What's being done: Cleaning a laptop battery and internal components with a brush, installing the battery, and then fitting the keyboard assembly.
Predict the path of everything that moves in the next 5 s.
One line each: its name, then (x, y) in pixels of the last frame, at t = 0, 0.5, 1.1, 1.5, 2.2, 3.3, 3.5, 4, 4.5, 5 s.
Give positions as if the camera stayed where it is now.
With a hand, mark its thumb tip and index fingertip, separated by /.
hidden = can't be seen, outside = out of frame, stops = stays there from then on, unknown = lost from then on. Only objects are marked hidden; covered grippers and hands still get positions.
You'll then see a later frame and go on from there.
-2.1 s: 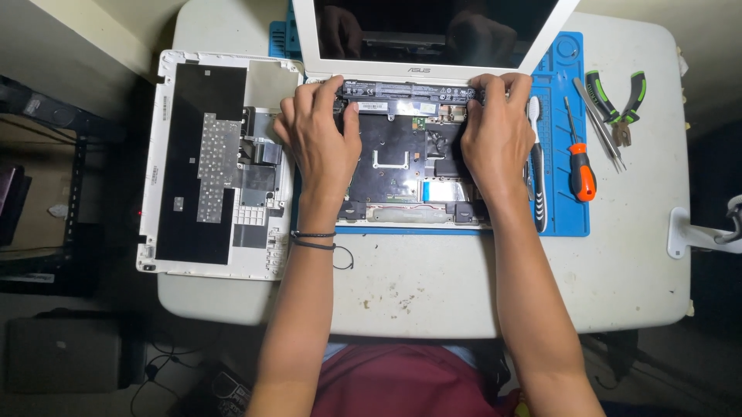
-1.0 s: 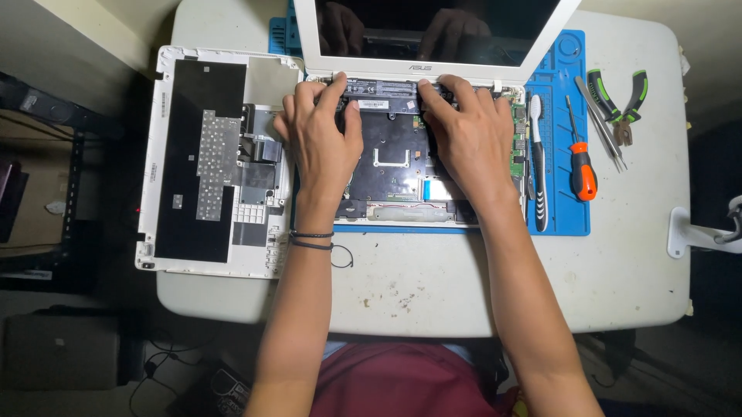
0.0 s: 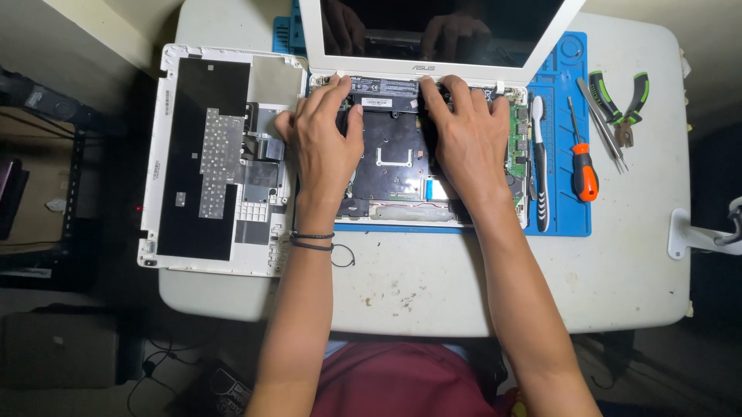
black laptop battery: (410, 90) (415, 87) (417, 92) (420, 85) (435, 90) (431, 92) (429, 93) (424, 92) stops
left hand: (356, 109)/(351, 83) (333, 113)/(338, 67) (347, 105)/(334, 67) (348, 102)/(338, 79) (340, 97)/(339, 102) (344, 95)/(338, 92) (338, 93)/(337, 93) (339, 92)/(340, 83) (342, 103)/(341, 81) (341, 102)/(342, 81)
right hand: (456, 105)/(429, 77) (453, 108)/(434, 75) (443, 109)/(435, 77) (452, 104)/(453, 71) (461, 109)/(459, 79) (452, 111)/(450, 79) (451, 110)/(448, 79) (445, 106)/(442, 79) (447, 106)/(435, 76) (436, 110)/(433, 75)

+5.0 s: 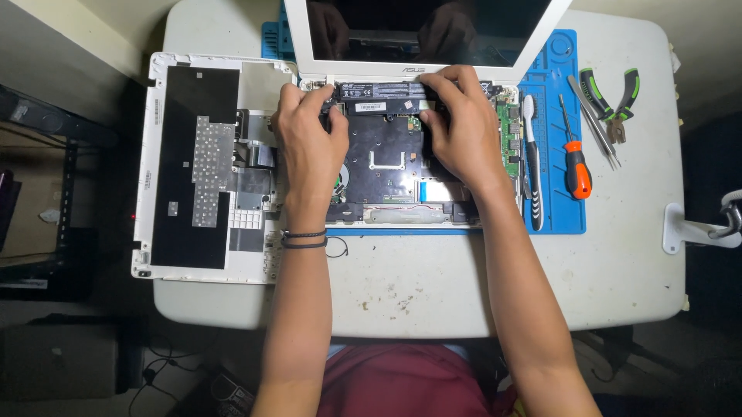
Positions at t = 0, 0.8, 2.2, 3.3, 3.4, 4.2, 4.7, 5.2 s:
thin blue-handled precision screwdriver: (525, 170) (525, 170) hidden hidden hidden (534, 139) (572, 122) (461, 125)
left hand: (332, 107)/(331, 85) (339, 112)/(349, 98) (387, 132)/(390, 106) (435, 157)/(449, 145) (438, 162)/(453, 152) (439, 165)/(446, 155) (439, 164)/(447, 150) (451, 135)/(451, 120)
right hand: (427, 112)/(423, 78) (413, 112)/(406, 117) (521, 137)/(508, 127) (531, 162)/(533, 149) (533, 163)/(533, 151) (538, 155)/(536, 150) (553, 141)/(547, 155) (471, 141)/(446, 141)

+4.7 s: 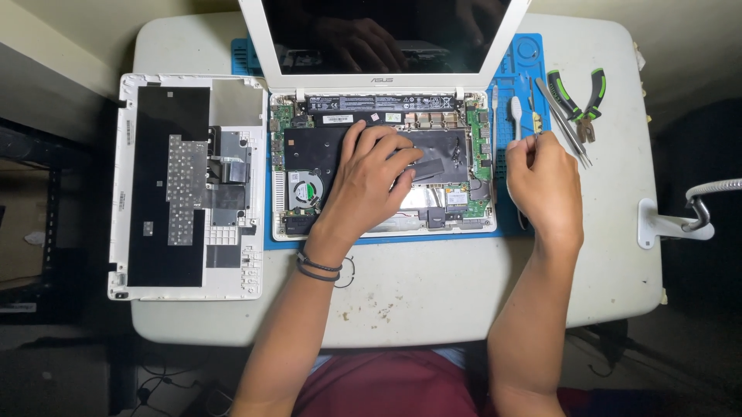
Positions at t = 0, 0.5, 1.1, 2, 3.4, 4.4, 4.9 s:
thin blue-handled precision screwdriver: (536, 125) (420, 136) (403, 138) (401, 142) (452, 140) (466, 130) (433, 134)
left hand: (411, 171)/(418, 157) (415, 144)/(415, 129) (391, 134)/(391, 129) (383, 129)/(385, 119) (347, 118)/(338, 112) (354, 134)/(355, 101) (348, 140)/(355, 126)
right hand: (522, 143)/(518, 157) (437, 149)/(414, 150) (420, 145)/(408, 141) (423, 157)/(411, 147) (497, 120)/(505, 151) (503, 117)/(522, 127) (460, 115)/(475, 123)

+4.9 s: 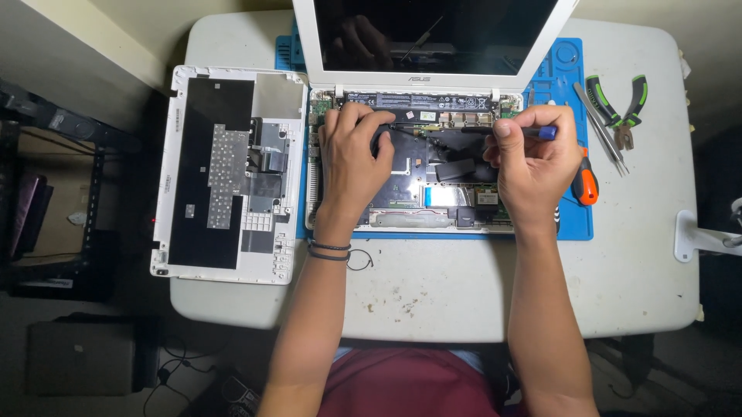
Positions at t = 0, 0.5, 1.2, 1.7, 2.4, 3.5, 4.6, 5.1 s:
thin blue-handled precision screwdriver: (475, 131) (468, 128) (457, 101) (472, 100) (472, 110) (446, 111) (427, 92) (419, 95)
left hand: (384, 136)/(392, 122) (386, 138)/(391, 128) (382, 136)/(386, 126) (391, 127)/(388, 126) (393, 131)/(386, 133) (399, 138)/(388, 129) stops
right hand: (501, 115)/(515, 123) (484, 115)/(502, 119) (483, 80)/(501, 70) (506, 79)/(530, 76) (503, 92)/(526, 89) (471, 97)/(481, 91) (425, 61)/(439, 42) (431, 59)/(417, 55)

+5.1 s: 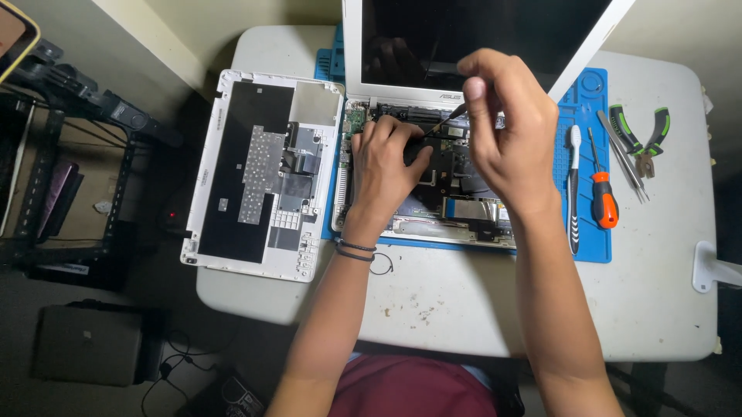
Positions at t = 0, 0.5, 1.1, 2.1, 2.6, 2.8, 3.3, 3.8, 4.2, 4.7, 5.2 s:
thin blue-handled precision screwdriver: (461, 109) (474, 97) (481, 97) (489, 108) (529, 134) (548, 140) (555, 148) (533, 182) (580, 185) (561, 188) (558, 181)
left hand: (427, 149)/(419, 135) (428, 150)/(418, 135) (427, 149)/(419, 135) (428, 149)/(422, 135) (436, 145)/(436, 144) (439, 148)/(442, 148) (464, 159)/(465, 161) (472, 162)/(470, 147) (441, 151)/(438, 136) stops
right hand: (477, 77)/(462, 73) (492, 75)/(489, 29) (492, 60)/(499, 63) (497, 79)/(522, 86) (550, 121)/(572, 125) (576, 124)/(603, 130) (569, 146)/(595, 150) (542, 198)/(533, 183) (572, 205)/(580, 206) (560, 201)/(567, 205) (562, 197)/(565, 201)

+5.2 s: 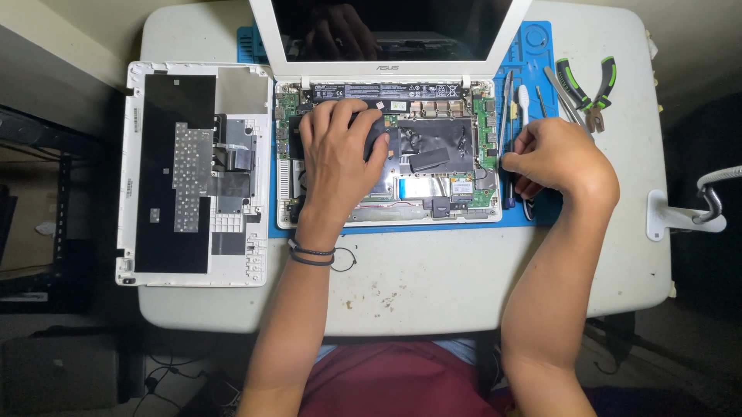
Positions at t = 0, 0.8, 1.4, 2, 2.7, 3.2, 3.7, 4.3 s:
left hand: (382, 135)/(379, 117) (382, 136)/(379, 118) (382, 136)/(379, 118) (366, 136)/(373, 125) (354, 157)/(359, 146) (335, 166)/(342, 156) (317, 166)/(324, 158) (277, 186)/(278, 173)
right hand: (512, 164)/(516, 168) (516, 165)/(520, 163) (511, 163)/(526, 161) (509, 139)/(524, 144) (389, 156)/(384, 144) (360, 159)/(360, 152) (360, 158)/(363, 153) (325, 155)/(325, 148)

